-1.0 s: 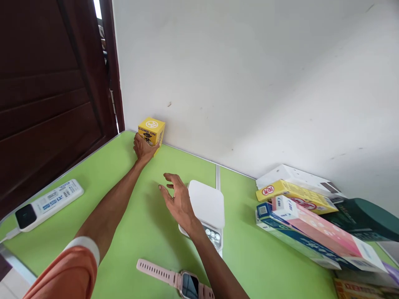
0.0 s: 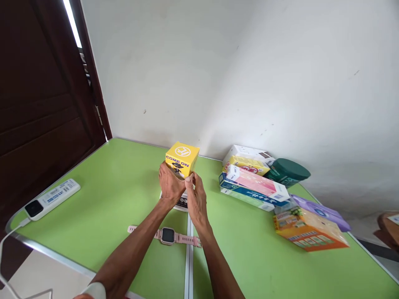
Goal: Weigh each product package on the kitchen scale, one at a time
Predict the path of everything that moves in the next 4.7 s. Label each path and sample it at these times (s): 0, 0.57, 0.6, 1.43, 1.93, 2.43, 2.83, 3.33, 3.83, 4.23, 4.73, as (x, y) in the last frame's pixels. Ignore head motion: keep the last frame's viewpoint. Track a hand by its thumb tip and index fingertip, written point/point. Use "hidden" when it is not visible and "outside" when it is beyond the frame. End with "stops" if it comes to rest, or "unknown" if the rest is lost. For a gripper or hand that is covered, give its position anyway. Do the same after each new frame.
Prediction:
yellow COME ON box: (181, 161) (182, 166) (182, 166) (182, 166) (182, 166) (189, 164) (244, 194) (286, 211) (280, 212) stops
left hand: (191, 173)/(172, 165) (152, 165)/(154, 165) (150, 165)/(152, 166) (150, 166)/(155, 172) (152, 168)/(154, 165) (179, 171)/(184, 164) (239, 213)/(232, 189) (291, 231)/(270, 196) (260, 239)/(250, 214) (251, 242)/(245, 219) (248, 241)/(246, 221)
right hand: (188, 177)/(185, 177) (208, 183)/(200, 180) (208, 184)/(200, 181) (205, 185)/(196, 188) (206, 186)/(200, 180) unknown

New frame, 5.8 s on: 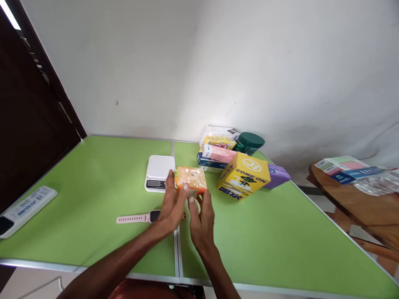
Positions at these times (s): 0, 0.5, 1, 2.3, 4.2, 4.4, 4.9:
small orange box: (190, 180) (163, 155) (164, 158) (164, 158) (117, 140) (119, 134) (120, 132)
left hand: (184, 182)/(173, 169) (157, 147)/(163, 151) (137, 157)/(142, 161) (141, 159)/(145, 165) (122, 145)/(113, 134) (124, 140)/(114, 128) (131, 137)/(112, 125)
right hand: (191, 195)/(191, 186) (166, 160)/(165, 155) (186, 165)/(182, 165) (180, 172)/(182, 168) (112, 146)/(114, 145) (110, 156)/(115, 149) (183, 178)/(181, 177)

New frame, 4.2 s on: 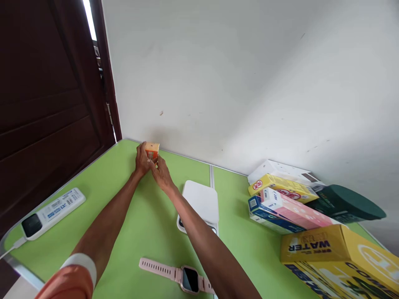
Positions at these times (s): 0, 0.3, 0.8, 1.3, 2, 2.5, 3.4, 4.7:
yellow COME ON box: (340, 262) (340, 262) (340, 262) (347, 268) (275, 221) (208, 184) (204, 184) (204, 184)
small orange box: (152, 152) (154, 144) (158, 144) (153, 145) stops
left hand: (155, 157)/(148, 142) (157, 151)/(150, 136) (167, 151)/(151, 134) outside/(305, 236) (281, 277)/(246, 209) (202, 211)/(198, 185) (173, 186)/(172, 180) (191, 200)/(172, 177)
right hand: (147, 160)/(148, 157) (145, 174)/(149, 164) (239, 240)/(231, 230) outside/(341, 273) (275, 249)/(258, 225) (214, 202)/(210, 189) unknown

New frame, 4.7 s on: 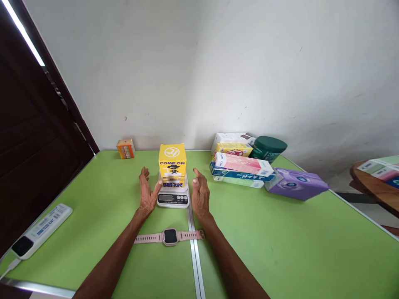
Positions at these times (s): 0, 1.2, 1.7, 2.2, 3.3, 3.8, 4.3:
yellow COME ON box: (173, 165) (142, 150) (139, 144) stops
pink toothpaste box: (243, 164) (243, 164) (243, 164) (243, 164) (243, 157) (179, 170) (173, 175)
left hand: (161, 179)/(147, 168) (151, 156)/(133, 146) (149, 151)/(133, 146) (147, 150)/(132, 147) (230, 156)/(210, 147) (162, 175)/(157, 166) unknown
right hand: (195, 179)/(190, 170) (166, 171)/(167, 161) (151, 156)/(151, 152) (206, 174)/(205, 168) (266, 172)/(268, 162) (195, 187)/(197, 171) (201, 185)/(197, 180)

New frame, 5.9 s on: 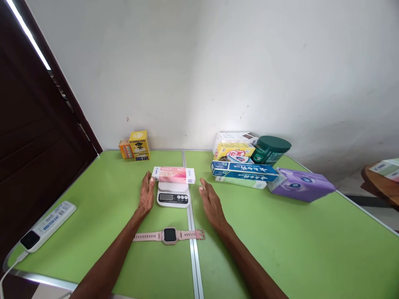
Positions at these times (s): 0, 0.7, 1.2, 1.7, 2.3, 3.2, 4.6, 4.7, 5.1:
pink toothpaste box: (173, 174) (150, 165) (127, 167) (127, 163) stops
blue toothpaste box: (244, 172) (244, 172) (244, 172) (244, 172) (244, 172) (244, 169) (174, 173) stops
left hand: (151, 177)/(150, 171) (132, 169)/(132, 166) (127, 172)/(114, 168) (126, 167)/(110, 162) (158, 157)/(147, 148) (228, 163)/(216, 158) (137, 174)/(142, 175) stops
right hand: (199, 186)/(197, 178) (167, 170)/(168, 164) (134, 169)/(141, 167) (129, 176)/(141, 165) (262, 179)/(272, 175) (276, 176)/(272, 171) (201, 185)/(203, 180) stops

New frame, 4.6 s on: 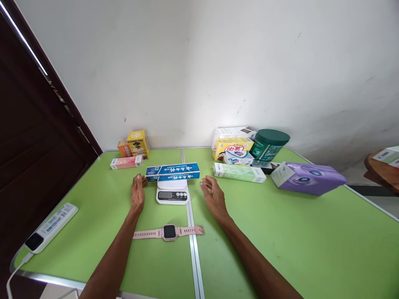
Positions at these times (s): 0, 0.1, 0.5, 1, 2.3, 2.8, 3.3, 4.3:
blue toothpaste box: (173, 172) (173, 172) (173, 172) (173, 172) (170, 172) (126, 159) (127, 158) (128, 156)
left hand: (137, 174)/(141, 175) (137, 174)/(141, 175) (138, 174)/(142, 175) (138, 175)/(144, 176) (146, 172)/(143, 169) (106, 156)/(106, 158) (113, 155)/(107, 155) (227, 168)/(210, 160)
right hand: (200, 182)/(202, 177) (200, 182)/(202, 177) (199, 184)/(201, 178) (198, 184)/(201, 178) (189, 173)/(190, 165) (135, 159)/(141, 151) (134, 159)/(141, 152) unknown

